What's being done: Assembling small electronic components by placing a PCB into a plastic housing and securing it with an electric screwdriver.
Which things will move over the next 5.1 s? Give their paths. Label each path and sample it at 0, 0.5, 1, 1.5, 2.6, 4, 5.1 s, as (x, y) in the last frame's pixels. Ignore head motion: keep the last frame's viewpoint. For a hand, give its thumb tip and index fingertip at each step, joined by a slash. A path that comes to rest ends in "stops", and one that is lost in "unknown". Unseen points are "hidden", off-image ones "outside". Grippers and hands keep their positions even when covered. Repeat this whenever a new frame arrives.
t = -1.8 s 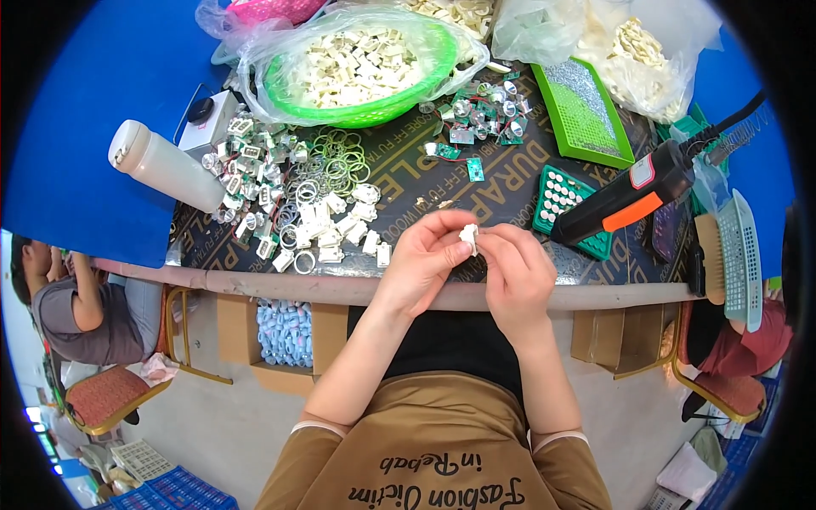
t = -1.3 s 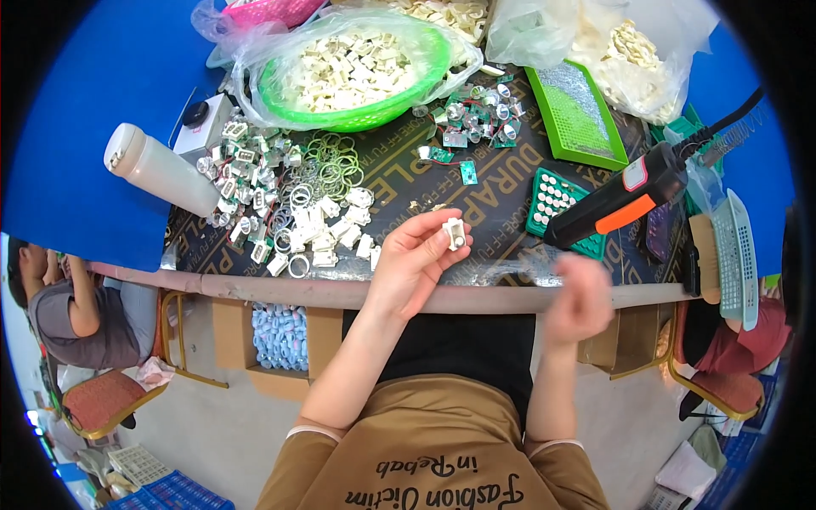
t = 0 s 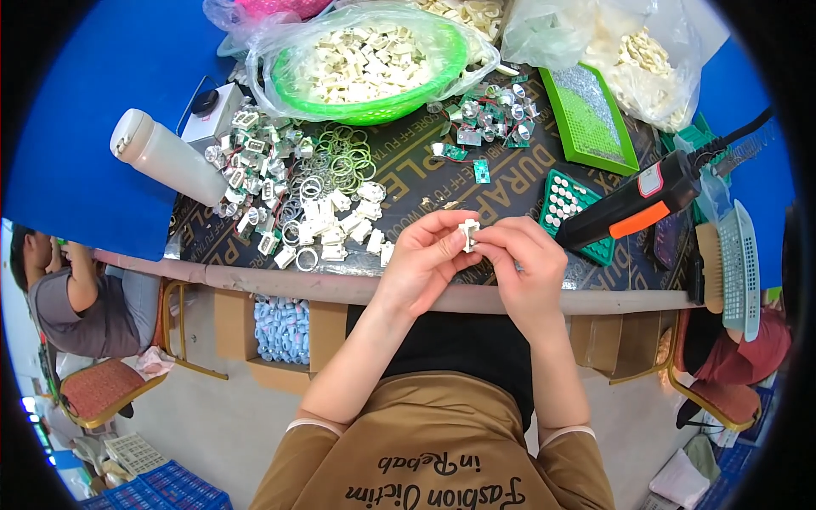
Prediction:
right hand: (488, 244)/(487, 236) (489, 248)/(486, 241) (610, 248)/(611, 243) (614, 222)/(616, 215) (604, 263)/(610, 251) (611, 221)/(610, 211) (485, 231)/(484, 225)

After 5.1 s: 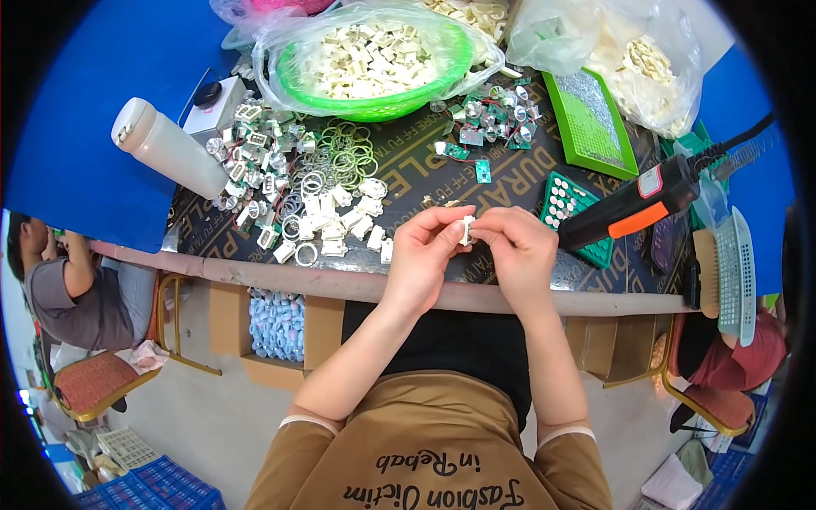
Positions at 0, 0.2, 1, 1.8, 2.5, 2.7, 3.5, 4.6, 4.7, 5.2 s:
white plastic housing: (467, 229) (472, 236) (456, 239) hidden hidden hidden (408, 249) (421, 215) (421, 215) (409, 213)
white plastic housing: (386, 251) (386, 251) (386, 251) (412, 244) (437, 238) (436, 261) stops
left hand: (460, 224)/(469, 209) (466, 232)/(475, 217) (453, 241)/(458, 224) (375, 257)/(404, 239) (435, 260)/(449, 241) (409, 265)/(414, 239) (393, 254)/(411, 223) (416, 215)/(426, 195) (416, 214)/(428, 195) (403, 204)/(419, 186)
right hand: (485, 230)/(485, 224) (477, 223)/(479, 210) (500, 230)/(491, 213) (511, 279)/(507, 276) (507, 279)/(505, 274) (506, 280)/(503, 275) (503, 280)/(500, 273) (575, 277)/(570, 273) (578, 274)/(571, 271) (588, 225)/(627, 187)

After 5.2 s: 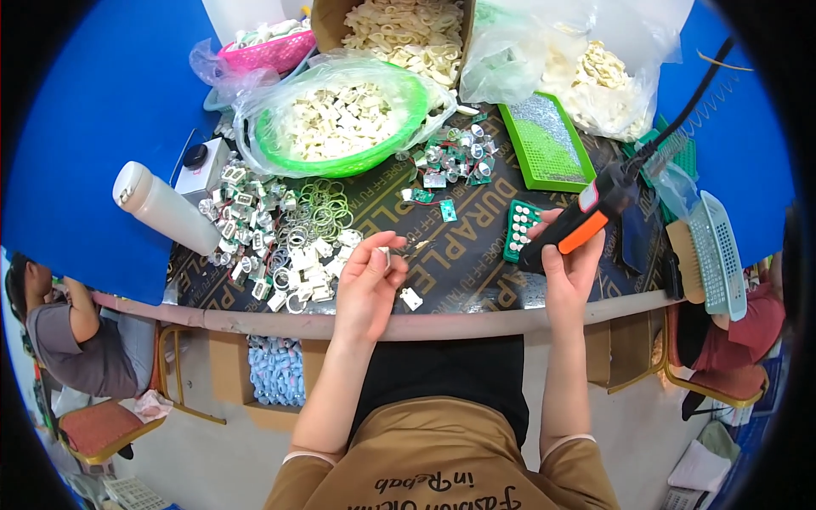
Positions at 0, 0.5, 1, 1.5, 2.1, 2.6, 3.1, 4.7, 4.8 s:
black and orange electric screwdriver: (578, 221) (591, 115) (576, 105) (573, 115) (618, 222) stops
dark green button battery tray: (542, 238) (542, 238) (542, 238) (542, 238) (539, 238) (583, 240) (610, 218) (601, 176) (601, 176)
lime green screw tray: (546, 142) (546, 142) (546, 142) (546, 142) (546, 142) (546, 142) (546, 142) (566, 229) (566, 229)
right hand: (546, 246)/(581, 203) (570, 121)/(590, 109) (551, 119)/(577, 99) (551, 132)/(562, 114) (548, 282)/(553, 204) (580, 267)/(609, 222) (603, 232)/(633, 209) (575, 325)/(582, 299) (575, 325)/(582, 300)

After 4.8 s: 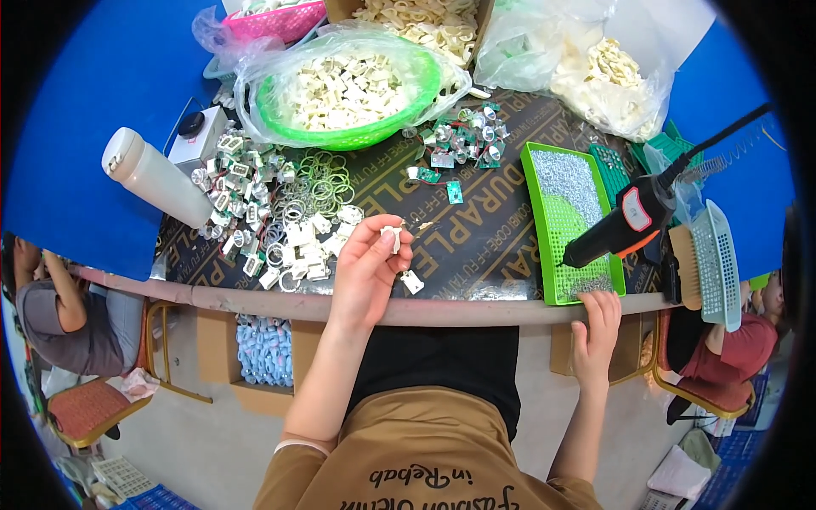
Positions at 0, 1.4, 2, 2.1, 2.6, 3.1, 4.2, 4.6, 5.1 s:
white plastic housing: (391, 237) (386, 236) (385, 238) (386, 238) (410, 238) (430, 287) (388, 254) stops
green circuit board with wired LED: hidden (490, 106) (516, 179) (522, 202) (542, 306) (495, 292) hidden hidden hidden
green circuit board with wired LED: hidden (419, 152) (419, 152) (419, 152) (419, 152) (419, 152) (419, 152) (419, 152) (438, 138)
left hand: (387, 232)/(395, 221) (383, 230)/(394, 218) (382, 232)/(391, 219) (381, 233)/(390, 220) (399, 239)/(412, 214) (422, 286)/(437, 266) (377, 251)/(392, 233) stops
right hand: (574, 319)/(584, 295) (476, 141)/(480, 140) (493, 103)/(495, 103) (505, 81)/(508, 77) (556, 301)/(541, 301) (508, 285)/(488, 276) (760, 244)/(765, 236) (448, 175)/(439, 165) (447, 151)/(440, 130)

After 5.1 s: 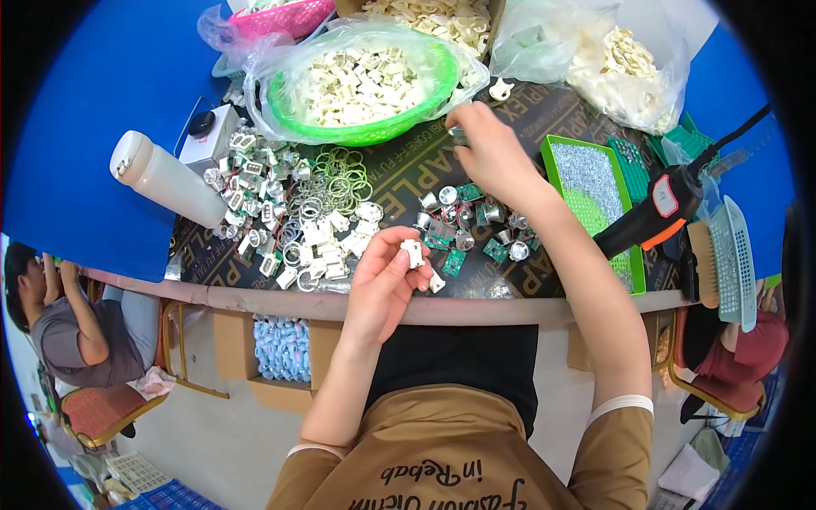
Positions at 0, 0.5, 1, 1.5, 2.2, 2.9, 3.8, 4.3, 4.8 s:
white plastic housing: (412, 252) (444, 287) (469, 307) (480, 309) (480, 303) (470, 309) stops
green circuit board with wired LED: (456, 133) (537, 303) (506, 314) (488, 312) (487, 308) (478, 314) stops
left hand: (403, 250)/(413, 234) (429, 293)/(441, 263) (455, 296)/(474, 280) (463, 313)/(485, 283) (474, 323)/(482, 283) (472, 326)/(467, 281) (469, 327)/(437, 269) stops
right hand: (465, 145)/(458, 124) (531, 317)/(542, 279) (516, 321)/(515, 295) (499, 317)/(505, 298) (499, 312)/(505, 300) (493, 325)/(498, 298) (482, 329)/(483, 297) stops

